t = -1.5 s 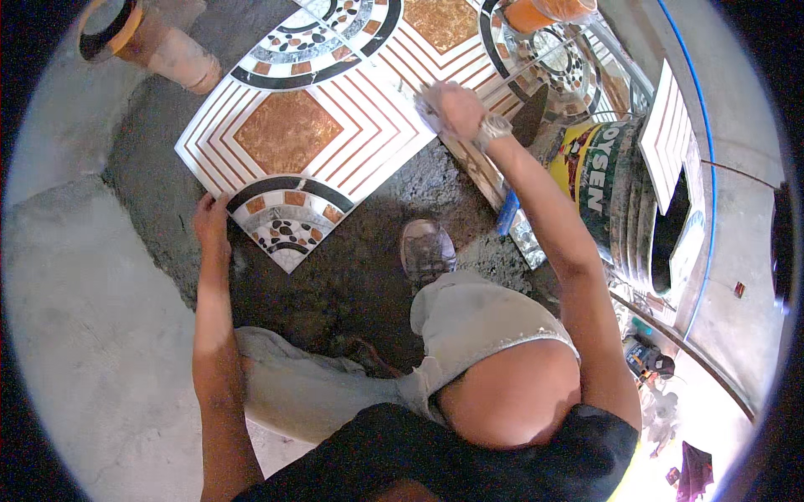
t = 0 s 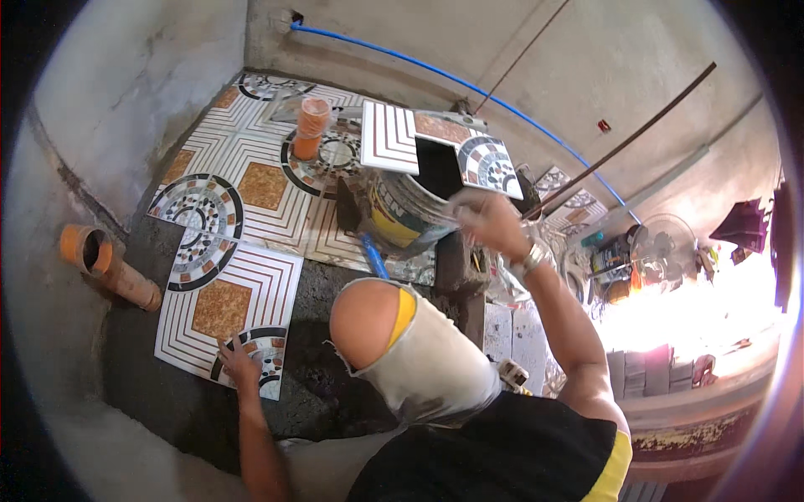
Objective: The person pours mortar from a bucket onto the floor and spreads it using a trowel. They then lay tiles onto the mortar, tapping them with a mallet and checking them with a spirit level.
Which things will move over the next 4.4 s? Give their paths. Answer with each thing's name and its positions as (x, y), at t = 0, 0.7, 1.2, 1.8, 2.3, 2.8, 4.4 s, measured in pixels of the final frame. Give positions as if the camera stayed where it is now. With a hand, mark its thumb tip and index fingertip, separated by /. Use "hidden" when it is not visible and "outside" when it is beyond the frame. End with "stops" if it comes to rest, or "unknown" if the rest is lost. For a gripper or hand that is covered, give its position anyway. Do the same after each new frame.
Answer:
green rubber mallet: hidden hidden hidden hidden (346, 49) (253, 177) (276, 308)
left hand: (257, 358)/(232, 335) (251, 375)/(227, 354) (255, 366)/(235, 351) (266, 365)/(234, 341) (276, 366)/(238, 338) (271, 356)/(236, 330) (273, 356)/(230, 337)
right hand: (462, 215)/(454, 213) (421, 127)/(419, 132) (415, 155)/(409, 154) (445, 119)/(443, 118) (356, 54)/(353, 54) (188, 246)/(188, 238) (306, 305)/(315, 306)

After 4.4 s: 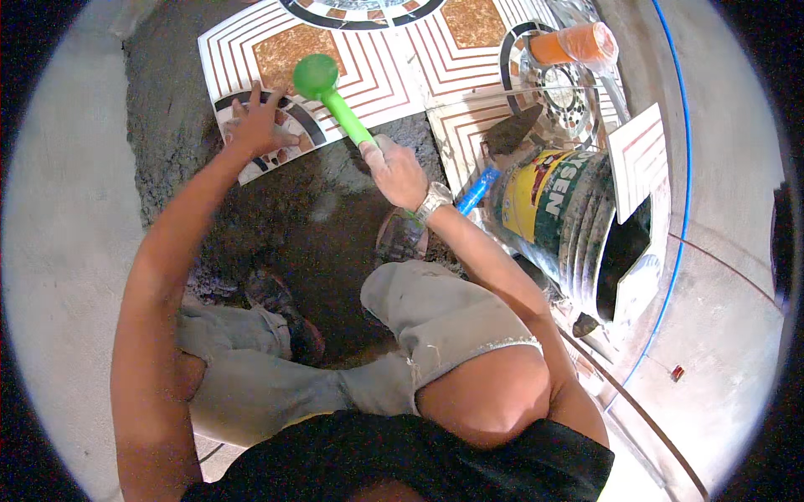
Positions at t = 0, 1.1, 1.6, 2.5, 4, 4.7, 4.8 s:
green rubber mallet: (342, 113) (333, 132) (325, 145) (412, 114) (492, 60) stops
left hand: (290, 143)/(279, 88) (283, 157)/(289, 94) (279, 151)/(291, 91) (350, 19)/outside (241, 126)/(238, 120) (220, 104)/(227, 108) (214, 89)/(230, 92)
right hand: (368, 147)/(376, 156) (354, 160)/(369, 165) (351, 172)/(367, 174) (422, 138)/(427, 154) (413, 90)/(435, 86) (380, 128)/(377, 137) (381, 126)/(379, 134)

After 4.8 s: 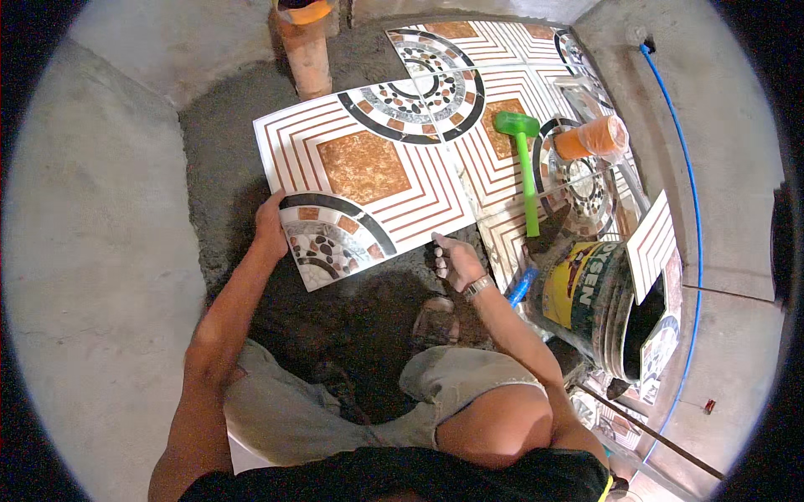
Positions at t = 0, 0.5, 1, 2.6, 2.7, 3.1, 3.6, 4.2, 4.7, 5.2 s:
square patterned floor tile: (364, 168) (333, 188) (157, 168) hidden hidden (163, 196) (156, 164) (154, 158) stops
blue-handled trowel: (534, 264) (534, 264) (532, 266) (271, 254) (275, 264) (277, 284) (318, 225) (324, 150) (325, 142) (300, 164)
left hand: (282, 188)/(296, 193) (218, 198)/(225, 205) (73, 145)/(75, 164) unknown
right hand: (438, 236)/(435, 243) (421, 289)/(427, 299) (528, 278)/(544, 266) (290, 265)/(279, 247) (294, 273)/(283, 258) (289, 292)/(283, 278) (327, 242)/(329, 236) (327, 164)/(340, 153) (319, 144)/(327, 156) (311, 154)/(313, 166)

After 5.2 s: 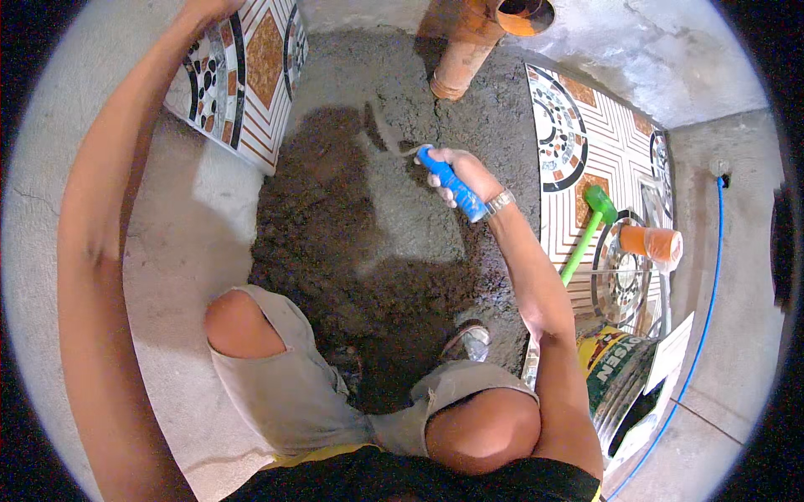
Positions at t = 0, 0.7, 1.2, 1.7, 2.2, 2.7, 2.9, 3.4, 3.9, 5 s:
blue-handled trowel: (418, 152) (442, 161) (509, 159) (526, 154) (536, 161) (523, 161) (513, 160) (451, 165) (528, 187) (413, 166)
right hand: (436, 148)/(431, 160) (446, 173)/(456, 165) (507, 172)/(513, 156) (526, 172)/(534, 164) (530, 171)/(539, 176) (519, 170)/(520, 169) (507, 166)/(503, 170) (453, 173)/(465, 175) (521, 195)/(529, 203) (416, 174)/(431, 166)

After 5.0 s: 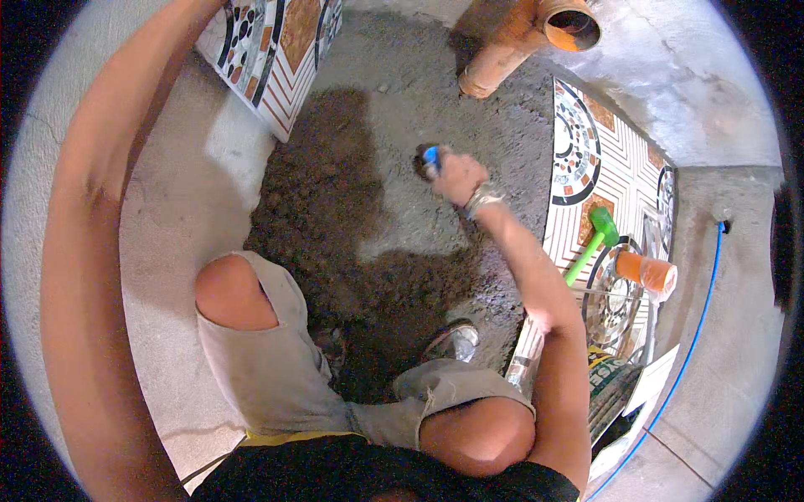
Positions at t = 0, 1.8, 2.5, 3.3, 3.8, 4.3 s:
square patterned floor tile: (289, 44) (280, 58) (285, 39) (291, 28) (287, 29) (285, 22)
blue-handled trowel: (430, 156) (372, 242) (414, 197) (447, 246) (427, 163) (502, 215)
right hand: (432, 164)/(448, 159) (386, 262)/(386, 248) (414, 221)/(431, 196) (453, 254)/(449, 254) (424, 177)/(424, 185) (497, 230)/(508, 221)

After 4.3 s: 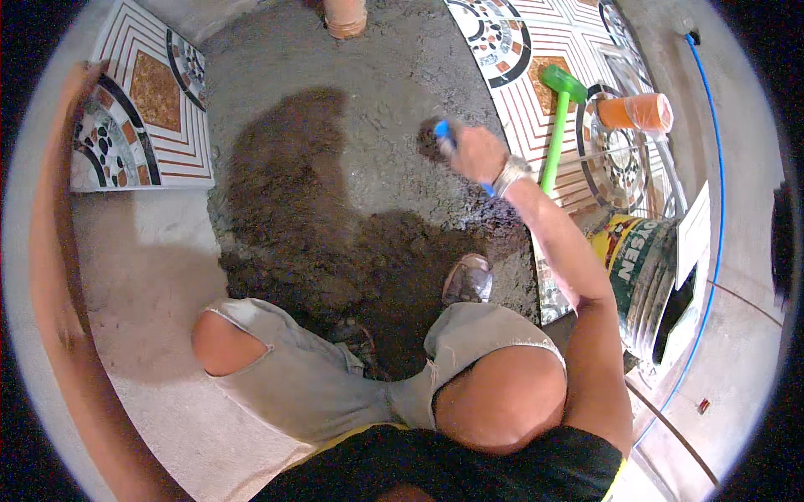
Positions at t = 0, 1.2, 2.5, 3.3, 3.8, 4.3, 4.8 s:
blue-handled trowel: (441, 128) (447, 143) (464, 60) (547, 107) (521, 135) (602, 183) (602, 190)
right hand: (443, 145)/(452, 130) (464, 153)/(463, 128) (450, 65)/(458, 75) (509, 140)/(529, 114) (488, 161)/(502, 153) (601, 170)/(594, 180) (589, 162)/(610, 162)

